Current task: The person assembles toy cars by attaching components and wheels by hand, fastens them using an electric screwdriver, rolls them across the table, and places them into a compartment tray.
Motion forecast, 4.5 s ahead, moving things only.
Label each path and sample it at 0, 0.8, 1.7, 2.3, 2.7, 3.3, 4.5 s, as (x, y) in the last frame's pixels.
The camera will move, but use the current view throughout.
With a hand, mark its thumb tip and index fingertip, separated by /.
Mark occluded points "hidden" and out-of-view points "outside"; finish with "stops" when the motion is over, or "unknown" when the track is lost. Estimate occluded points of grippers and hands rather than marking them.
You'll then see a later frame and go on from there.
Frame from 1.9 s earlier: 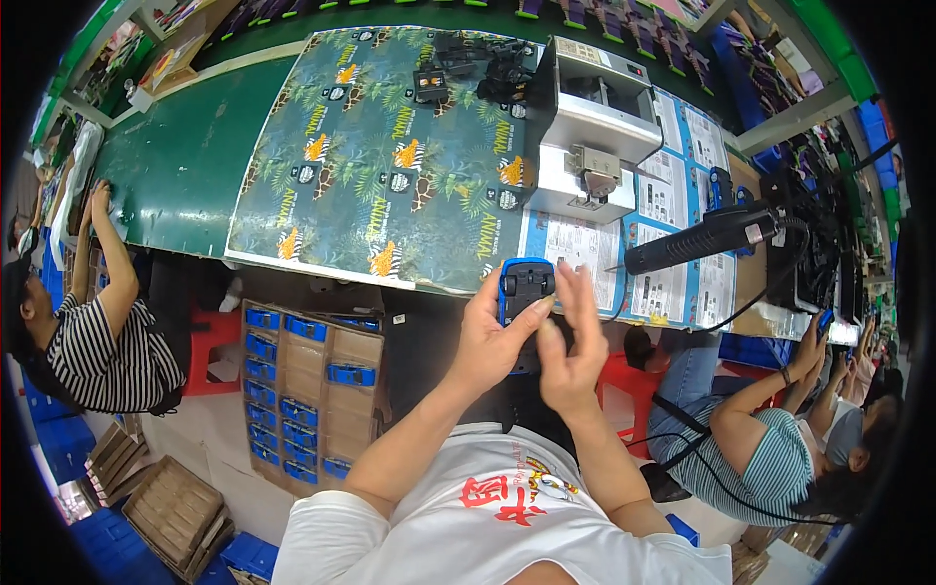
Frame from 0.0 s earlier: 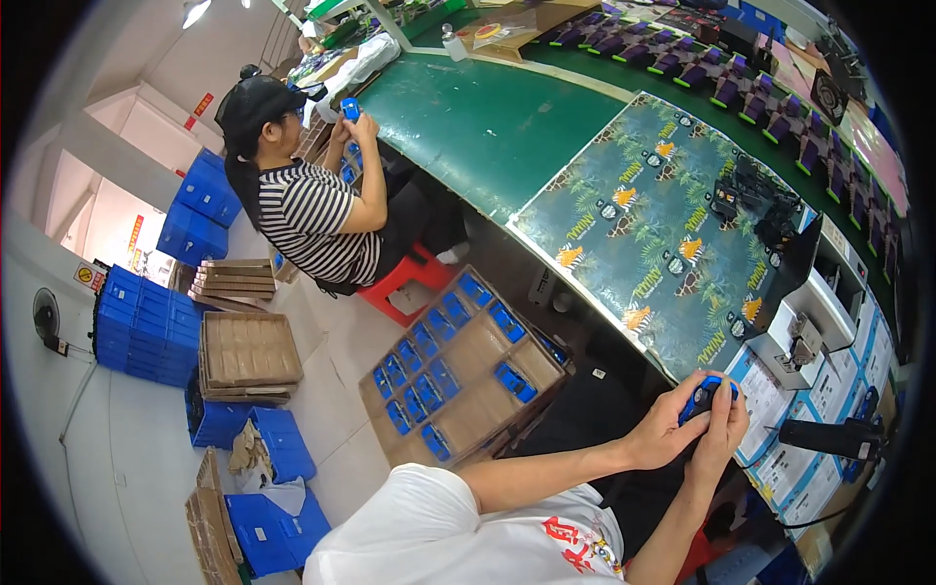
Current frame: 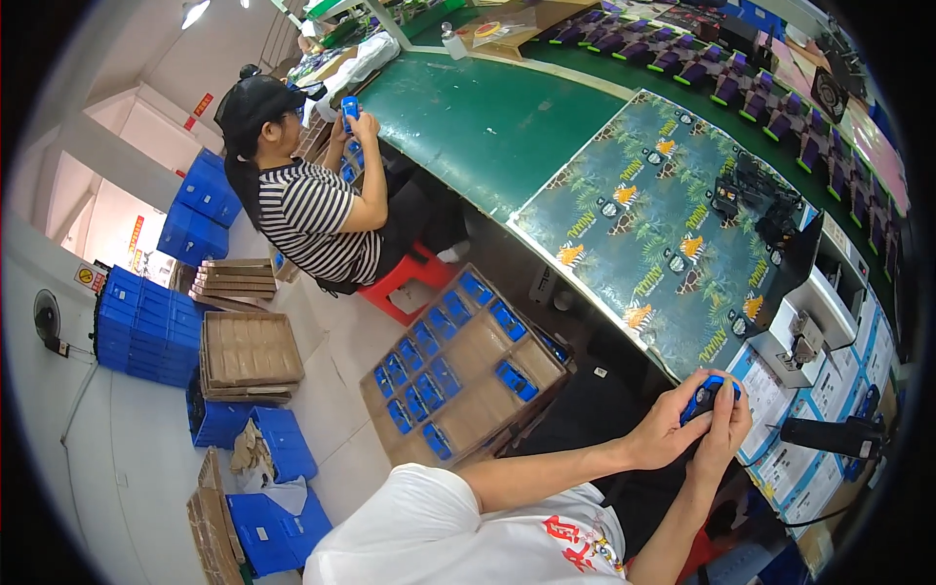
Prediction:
blue toy car: (706, 399) (678, 357) (694, 363) (707, 394) (714, 398) (716, 382) (694, 359)
black electric screwdriver: (831, 436) (831, 436) (831, 436) (831, 436) (831, 436) (831, 436) (858, 416)
left hand: (711, 417)/(713, 370) (689, 341)/(686, 317) (714, 354)/(722, 335) (718, 406)/(728, 379) (710, 432)/(726, 399) (743, 368)/(744, 356) (716, 353)/(718, 336)
right hand: (728, 385)/(712, 379) (700, 416)/(695, 393) (688, 410)/(677, 405) (719, 381)/(731, 355) (713, 398)/(724, 377) (812, 477)/(826, 455) unknown

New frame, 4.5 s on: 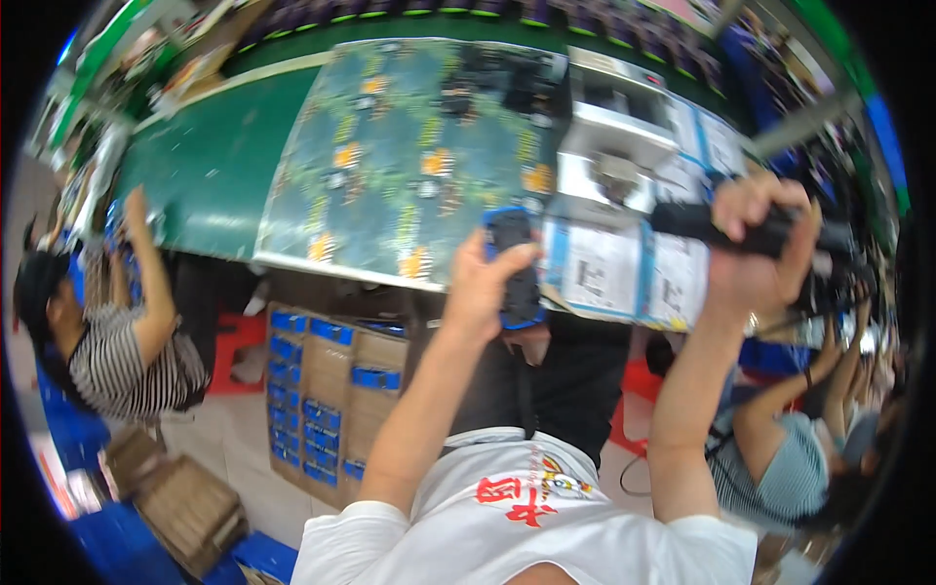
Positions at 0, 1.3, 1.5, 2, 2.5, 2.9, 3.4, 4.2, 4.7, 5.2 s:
blue toy car: (513, 268) (628, 273) (649, 241) (640, 208) (575, 241) (597, 244) (577, 260) (560, 245) (556, 255) (517, 222)
black electric screwdriver: (746, 228) (690, 234) (680, 231) (673, 234) (757, 228) (722, 170) (688, 269) (654, 274) (651, 276) (687, 293)
left hand: (533, 250)/(527, 232) (553, 255)/(553, 239) (559, 260)/(557, 244) (556, 262)/(554, 243) (500, 225)/(506, 207) (520, 259)/(509, 214) (527, 249)/(515, 209) (528, 250)/(518, 212) (529, 252)/(524, 217) (520, 209)/(517, 196)
right hand: (814, 230)/(781, 194) (728, 200)/(691, 196) (661, 197)/(659, 200) (635, 216)/(635, 209) (808, 223)/(771, 202) (675, 132)/(676, 140) (698, 253)/(666, 245) (613, 272)/(615, 257) (613, 290)/(612, 266) (713, 315)/(690, 274)

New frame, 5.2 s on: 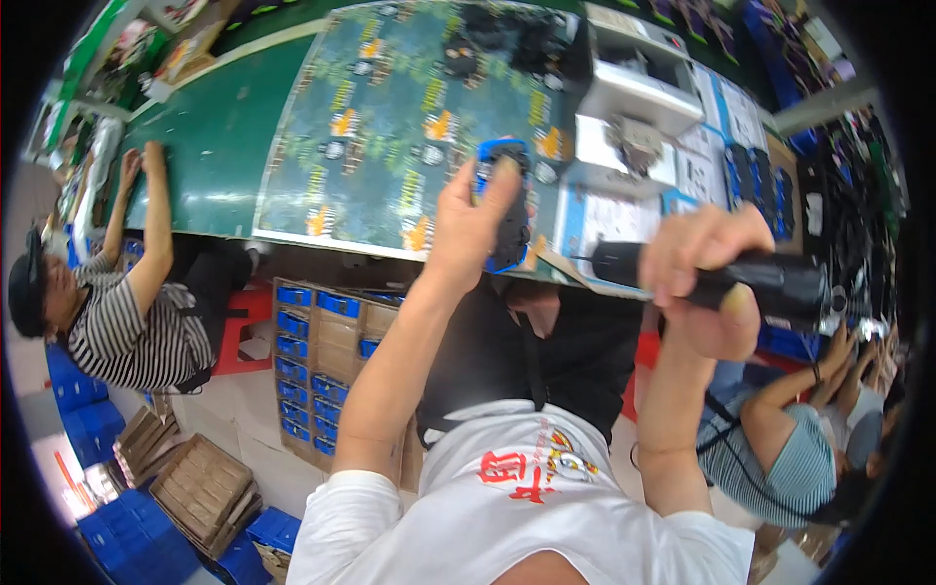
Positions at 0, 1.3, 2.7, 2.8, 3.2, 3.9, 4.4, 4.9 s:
blue toy car: (505, 205) outside hidden hidden hidden hidden hidden hidden
blue toy car: (740, 175) (729, 183) (569, 249) (570, 253) (572, 255) (576, 261) (534, 227) (535, 231)
black electric screwdriver: (709, 276) (791, 390) (747, 135) (767, 183) (739, 217) (722, 229) (814, 204) (751, 135)
left hand: (519, 176)/(514, 162) (735, 168)/(699, 125) (573, 225)/(572, 214) (581, 230)/(578, 217) (585, 232)/(584, 218) (587, 238)/(584, 220) (525, 209)/(518, 178) (536, 226)/(518, 184)
right hand: (740, 305)/(714, 254) (766, 389)/(767, 371) (713, 89)/(713, 101) (777, 140)/(755, 147) (749, 193)/(728, 181) (687, 206)/(687, 200) (824, 174)/(805, 166) (702, 88)/(705, 114)

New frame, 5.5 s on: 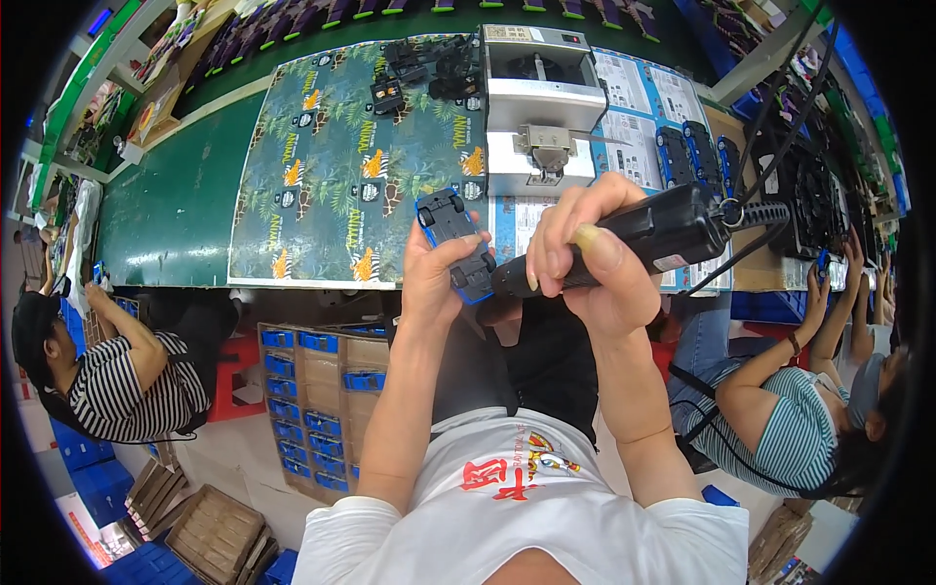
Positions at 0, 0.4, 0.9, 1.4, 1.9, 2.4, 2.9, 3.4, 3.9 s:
blue toy car: (458, 246) (446, 221) (442, 217) (421, 228) (411, 246) (259, 179) (243, 236) (232, 242) (280, 185)
black electric screwdriver: (614, 246) (613, 247) (587, 260) (580, 277) (595, 309) (678, 245) stops
left hand: (473, 239)/(451, 205) (472, 242)/(454, 207) (479, 244)/(465, 209) (471, 243)/(466, 212) (467, 247)/(463, 212) (381, 177)/(362, 151) (344, 190)/(370, 175) (382, 214)/(382, 181) (388, 222)/(380, 155)
right hand: (590, 241)/(580, 235) (602, 259)/(580, 232) (531, 293)/(545, 257) (521, 321)/(536, 274) (540, 362)/(549, 310) (674, 220)/(679, 219) (661, 215)/(665, 219) stops

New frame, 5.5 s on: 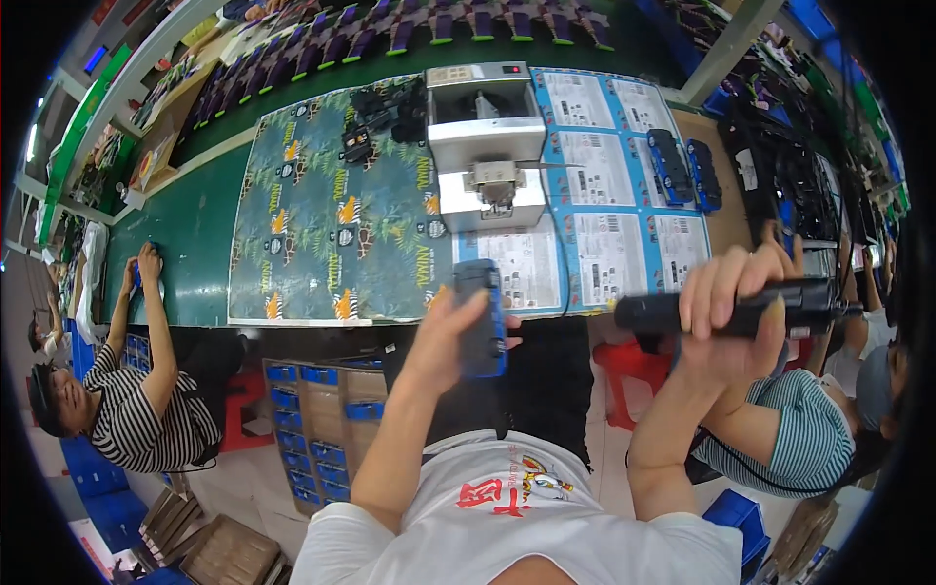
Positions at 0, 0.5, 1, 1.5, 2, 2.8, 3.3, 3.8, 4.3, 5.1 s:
blue toy car: (480, 317) (426, 288) (427, 298) (429, 303) (432, 305) (406, 281) (400, 283) (398, 280) (397, 283) (266, 248)
black electric screwdriver: (727, 309) (528, 163) (518, 223) (485, 251) (502, 269) (506, 143) (475, 294) (458, 297) (464, 303) (662, 252)
left hand: (501, 296)/(508, 283) (450, 262)/(453, 252) (459, 269)/(458, 256) (467, 279)/(464, 260) (468, 279)/(464, 260) (432, 272)/(417, 243) (437, 271)/(418, 242) (434, 271)/(420, 238) (431, 269)/(419, 242) (306, 271)/(285, 218)
right hand: (773, 318)/(747, 291) (476, 136)/(502, 138) (543, 180)/(533, 187) (443, 245)/(476, 236) (470, 259)/(490, 245) (436, 129)/(461, 147) (499, 274)/(484, 269) (427, 321)/(451, 292) (433, 318)/(455, 297) (675, 220)/(670, 220)

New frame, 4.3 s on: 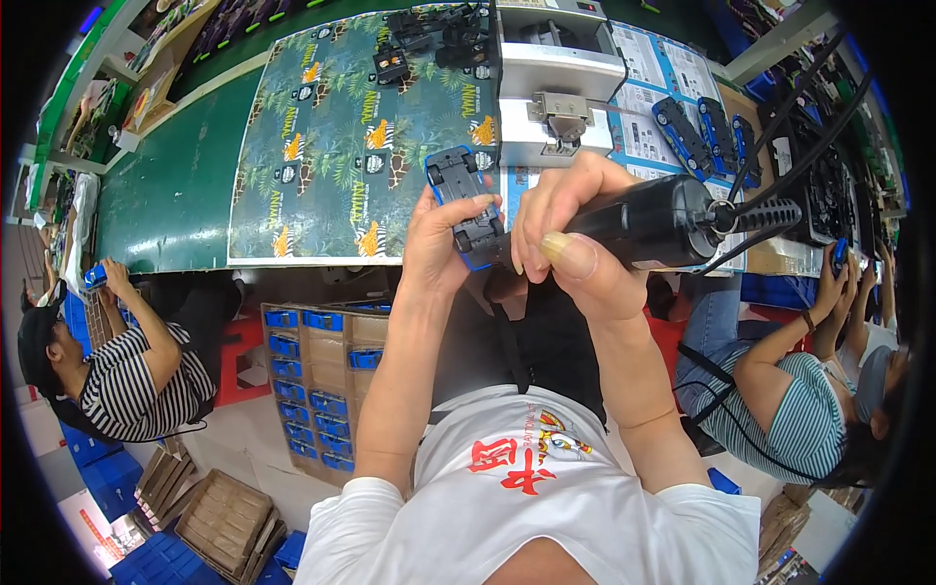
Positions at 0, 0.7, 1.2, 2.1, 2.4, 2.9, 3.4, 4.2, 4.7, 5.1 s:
blue toy car: (467, 208) (286, 166) (203, 184) (279, 169) (361, 198) (369, 207) (377, 205) (391, 243) stops
black electric screwdriver: (611, 231) (730, 217) (729, 217) (738, 226) (727, 219) (726, 220) (727, 221) (733, 182) stops
left hand: (483, 201)/(468, 171) (326, 198)/(306, 138) (606, 254)/(611, 235) (283, 204)/(293, 153) (305, 180)/(386, 151) (325, 175)/(400, 169) (389, 226)/(393, 164) (337, 207)/(410, 187) stops
right hand: (543, 249)/(557, 228) (740, 189)/(734, 188) (721, 185)/(724, 186) (725, 191)/(729, 190) (710, 185)/(718, 182) (714, 187)/(721, 184) (718, 189)/(724, 187) (571, 269)/(628, 231) (449, 298)/(455, 247) (443, 308)/(447, 256)

